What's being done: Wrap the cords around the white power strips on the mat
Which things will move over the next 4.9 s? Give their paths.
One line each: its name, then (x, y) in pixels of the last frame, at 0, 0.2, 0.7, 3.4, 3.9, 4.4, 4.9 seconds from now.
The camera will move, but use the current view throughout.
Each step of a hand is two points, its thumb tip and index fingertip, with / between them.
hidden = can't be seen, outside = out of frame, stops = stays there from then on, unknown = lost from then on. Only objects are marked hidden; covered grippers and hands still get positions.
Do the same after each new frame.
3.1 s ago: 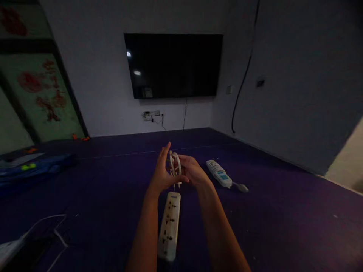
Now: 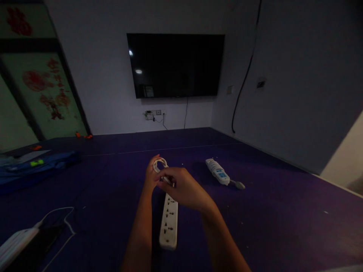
plain white power strip with cord: (170, 217) (170, 219) (169, 216) (113, 185) (109, 185) stops
white power strip with blue sockets: (217, 172) (217, 172) (217, 172) (217, 172) (217, 172) (217, 172) (206, 164)
left hand: (163, 164)/(161, 157) (159, 188)/(159, 170) (161, 203)/(145, 193) (116, 167)/(109, 178) (169, 186)/(164, 177) (174, 192)/(173, 184) (176, 190)/(174, 182)
right hand: (159, 184)/(152, 184) (164, 223)/(155, 225) (188, 244)/(176, 247) (220, 182)/(222, 174) (214, 178)/(223, 170) (214, 175)/(222, 167) (205, 172)/(215, 165)

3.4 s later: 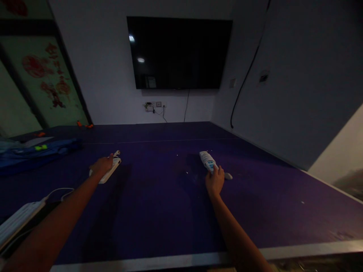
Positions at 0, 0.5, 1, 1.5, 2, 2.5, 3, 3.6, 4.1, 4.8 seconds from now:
white power strip with blue sockets: (209, 163) (209, 163) (209, 163) (198, 155) (171, 166) (170, 170) (167, 168) (154, 172) (160, 177) (156, 176)
left hand: (114, 154)/(107, 164) (162, 174)/(158, 166) (166, 179)/(166, 172) (168, 178)/(168, 170) (166, 175)/(167, 172) (171, 178)/(173, 176) (166, 178)/(167, 168) (151, 170)/(160, 169) (155, 173)/(170, 172) (151, 172)/(163, 170)
right hand: (210, 172)/(213, 165) (206, 169)/(215, 162) (206, 166)/(215, 159) (197, 163)/(207, 157) (178, 171)/(174, 172) (179, 172)/(170, 173) (170, 179)/(172, 168) (178, 171)/(173, 170) (192, 170)/(186, 163) (189, 177)/(187, 168)

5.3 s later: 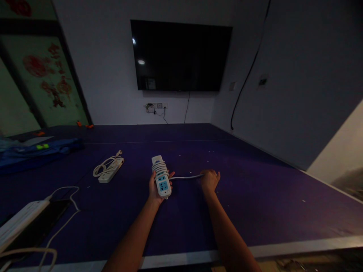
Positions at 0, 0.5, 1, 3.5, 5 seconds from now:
white power strip with blue sockets: (162, 176) (166, 178) stops
left hand: (156, 171)/(169, 171) (161, 173)/(173, 173) (163, 173)/(170, 173) (161, 170)/(171, 175) (166, 179)/(171, 177)
right hand: (205, 175)/(200, 175) (197, 174)/(191, 168) (173, 180)/(170, 171) (173, 181)/(179, 166) unknown

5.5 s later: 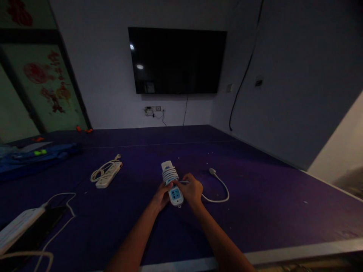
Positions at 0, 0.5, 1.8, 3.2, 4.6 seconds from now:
white power strip with blue sockets: (172, 183) (166, 183) (169, 182) (167, 183) (165, 186)
right hand: (176, 179)/(182, 182) (180, 175)/(183, 180) (170, 185)/(174, 179) (173, 182)/(175, 171) (170, 184)/(169, 181)

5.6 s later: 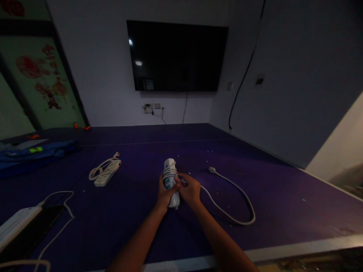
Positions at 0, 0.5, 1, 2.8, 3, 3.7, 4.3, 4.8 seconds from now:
white power strip with blue sockets: (171, 182) (162, 178) (170, 182) (172, 182) (174, 180) (165, 178) (170, 181) (174, 181)
left hand: (178, 184)/(165, 172) (161, 178)/(168, 170) (169, 181)/(176, 182) unknown
right hand: (176, 178)/(177, 175) (187, 172)/(185, 171) (172, 180)/(176, 190) (174, 180)/(174, 175) (176, 178)/(180, 170) (190, 172)/(188, 172) (178, 177)/(175, 182) (175, 177)/(181, 175)

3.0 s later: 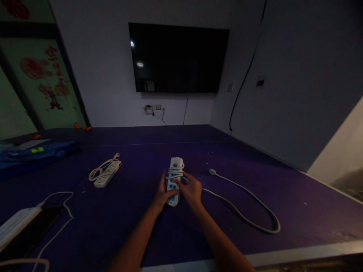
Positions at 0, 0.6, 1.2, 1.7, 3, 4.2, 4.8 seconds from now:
white power strip with blue sockets: (174, 181) (165, 179) (170, 182) (174, 182) (172, 183) (170, 184) (174, 182)
left hand: (178, 191)/(168, 171) (162, 183)/(170, 177) (164, 186)/(176, 181) (181, 194)/(165, 171) (171, 187)/(175, 182) (167, 189)/(176, 187) (182, 199)/(167, 171)
right hand: (176, 180)/(180, 172) (190, 174)/(188, 173) (178, 179)/(174, 183) (175, 179)/(181, 177) (176, 179)/(183, 168) (184, 176)/(180, 166) (176, 180)/(182, 166)

